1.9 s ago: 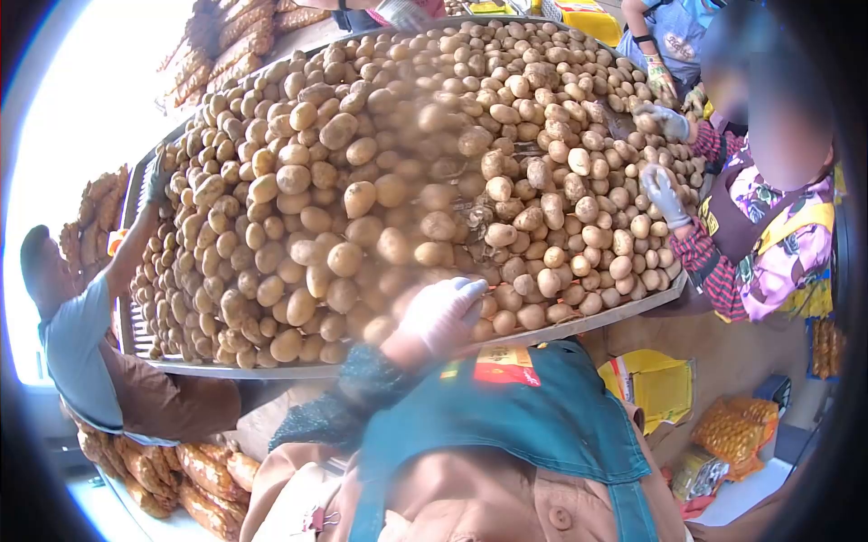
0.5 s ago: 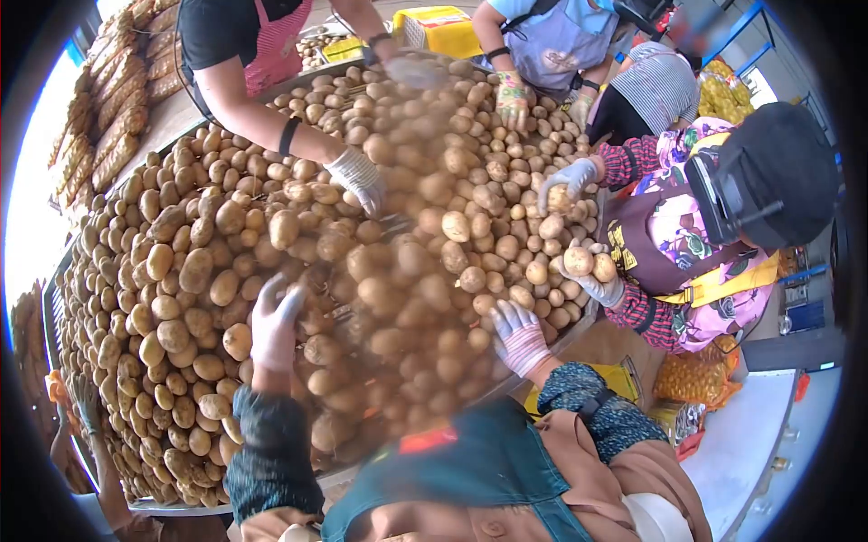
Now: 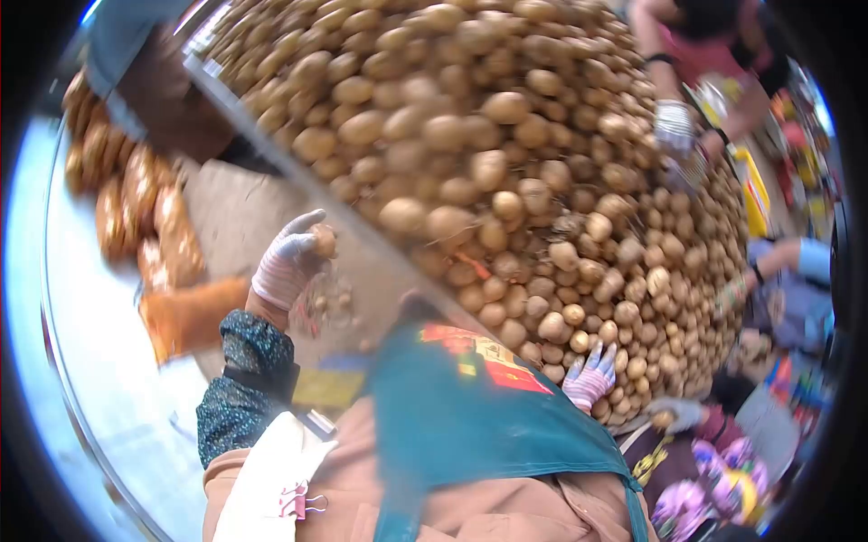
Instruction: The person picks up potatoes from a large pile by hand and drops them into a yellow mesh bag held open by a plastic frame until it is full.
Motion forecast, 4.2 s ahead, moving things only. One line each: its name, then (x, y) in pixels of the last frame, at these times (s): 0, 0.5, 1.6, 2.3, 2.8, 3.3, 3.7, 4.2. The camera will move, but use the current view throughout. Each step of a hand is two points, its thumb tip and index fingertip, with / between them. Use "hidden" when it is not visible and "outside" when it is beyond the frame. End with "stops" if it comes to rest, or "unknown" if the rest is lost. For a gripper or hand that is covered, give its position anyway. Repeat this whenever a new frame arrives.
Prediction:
round dirt-speckled potato: hidden hidden hidden (587, 269) (615, 285) hidden hidden hidden
small tan potato: hidden hidden hidden hidden (578, 198) (551, 183) hidden hidden
left hand: (308, 241)/(324, 219) (285, 428)/(280, 426) (567, 200)/(568, 189) (562, 197)/(586, 174) (584, 172)/(594, 193) (559, 160)/(563, 178) (575, 199)/(593, 194) (569, 207)/(580, 202)
right hand: (589, 372)/(612, 349) (590, 367)/(609, 345) (595, 361)/(613, 351) (558, 275)/(601, 256) (590, 286)/(633, 278) (587, 223)/(607, 205) (636, 208)/(641, 201) (615, 176)/(619, 166)

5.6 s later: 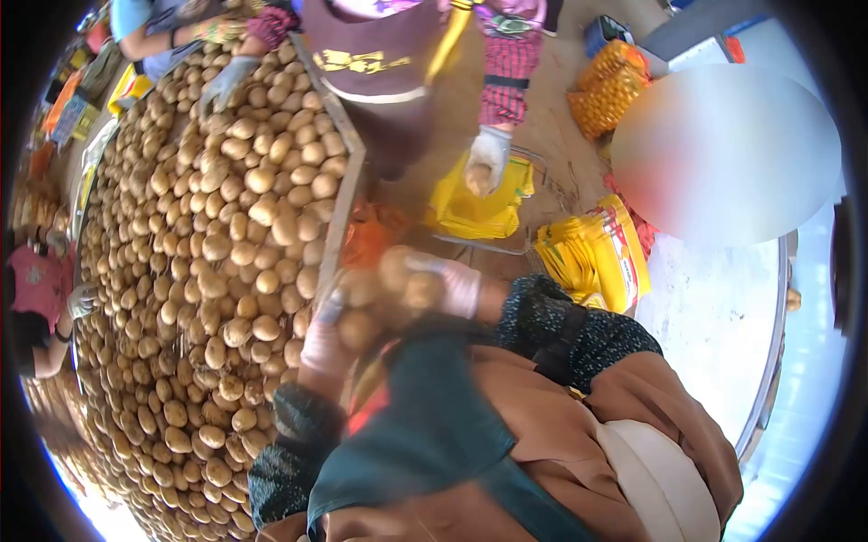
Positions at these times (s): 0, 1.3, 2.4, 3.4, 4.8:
left hand: (335, 287)/(360, 273) (252, 409)/(222, 400) (238, 402)/(217, 399) (186, 450)/(168, 457) (173, 416)/(166, 390)
right hand: (415, 258)/(395, 267) (116, 212)/(119, 211) outside/(259, 0) (182, 429)/(163, 420) (229, 322)/(231, 306)

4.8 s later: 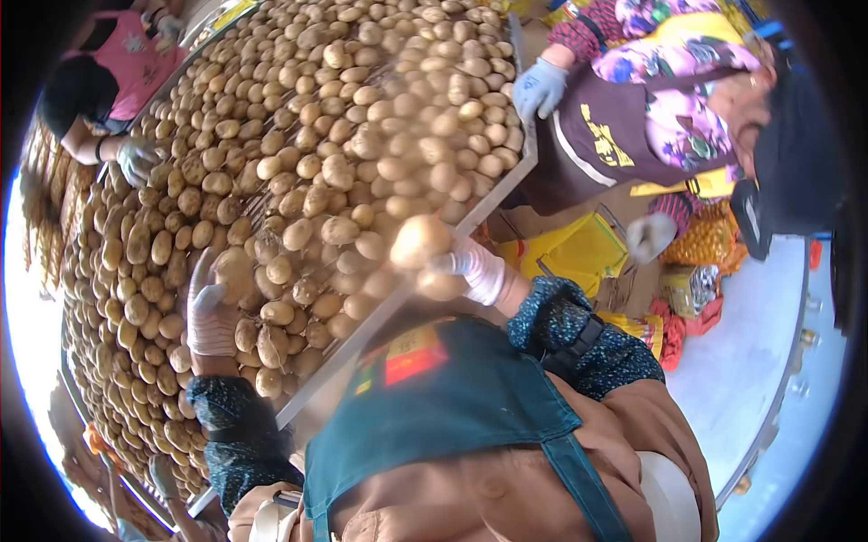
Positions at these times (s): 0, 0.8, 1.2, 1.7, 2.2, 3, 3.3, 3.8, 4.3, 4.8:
pair of pale potatoes: (427, 255) (589, 303) hidden hidden hidden hidden hidden hidden hidden hidden
large brown potato: (233, 275) (572, 280) hidden hidden hidden hidden hidden hidden hidden hidden
left hand: (222, 287)/(221, 248) (568, 280)/(562, 271) (492, 302)/(484, 286) (241, 348)/(221, 336) (295, 315)/(262, 267) (252, 220)/(231, 190) (231, 186)/(227, 152) (220, 151)/(219, 140) (179, 284)/(177, 274) (289, 270)/(301, 246)
right hand: (432, 259)/(403, 231) (600, 293)/(587, 290) (583, 284)/(569, 285) (396, 302)/(385, 285) (326, 306)/(298, 284) (289, 187)/(272, 177) (278, 197)/(260, 187) (307, 89)/(303, 65) (235, 194)/(234, 182) (313, 264)/(315, 253)

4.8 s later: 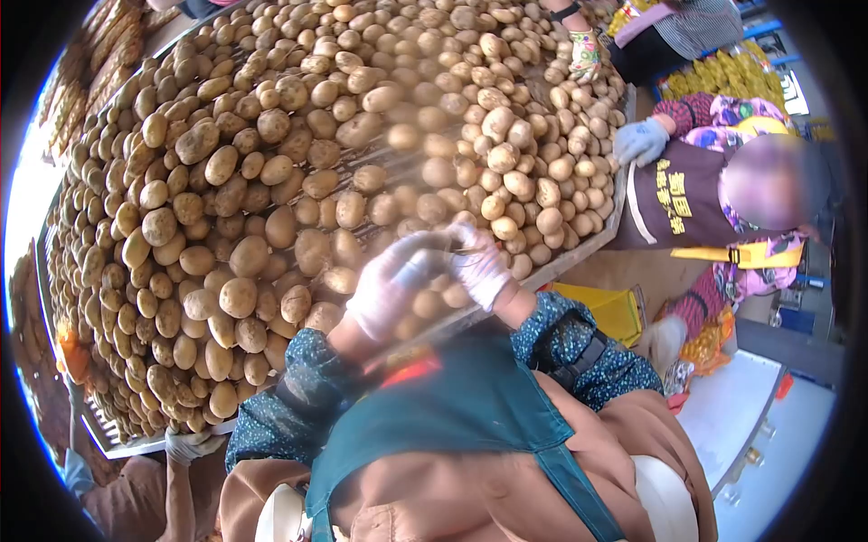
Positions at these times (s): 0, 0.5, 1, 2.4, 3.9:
clump of dry roots: (456, 244) (548, 341) hidden (540, 345) hidden
left hand: (429, 261)/(436, 239) (369, 321)/(373, 305) (341, 344)/(333, 326) (516, 378)/(517, 357) (308, 253)/(341, 258)
right hand: (429, 258)/(429, 247) (557, 341)/(555, 338) (486, 332)/(485, 328) (546, 341)/(543, 336) (450, 182)/(448, 147)

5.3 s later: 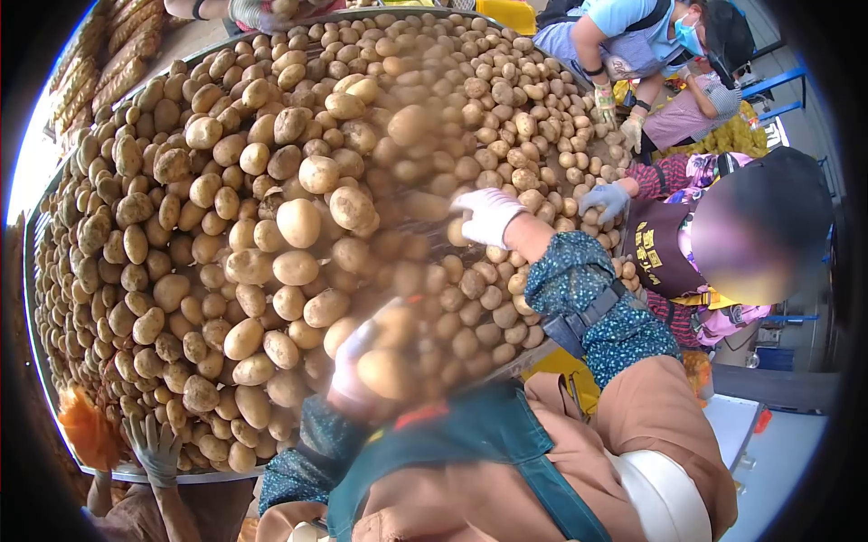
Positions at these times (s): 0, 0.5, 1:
large smooth round potato: (385, 373) (392, 349) (479, 326)
oval tan potato: (393, 327) (393, 307) (461, 298)
oblong brown potato: (427, 206) (430, 200) (549, 306)
left hand: (367, 317)/(406, 302) (355, 300)/(399, 293) (439, 287)/(477, 289)
right hand: (459, 225)/(449, 215) (434, 217)/(432, 188) (566, 302)/(519, 294)

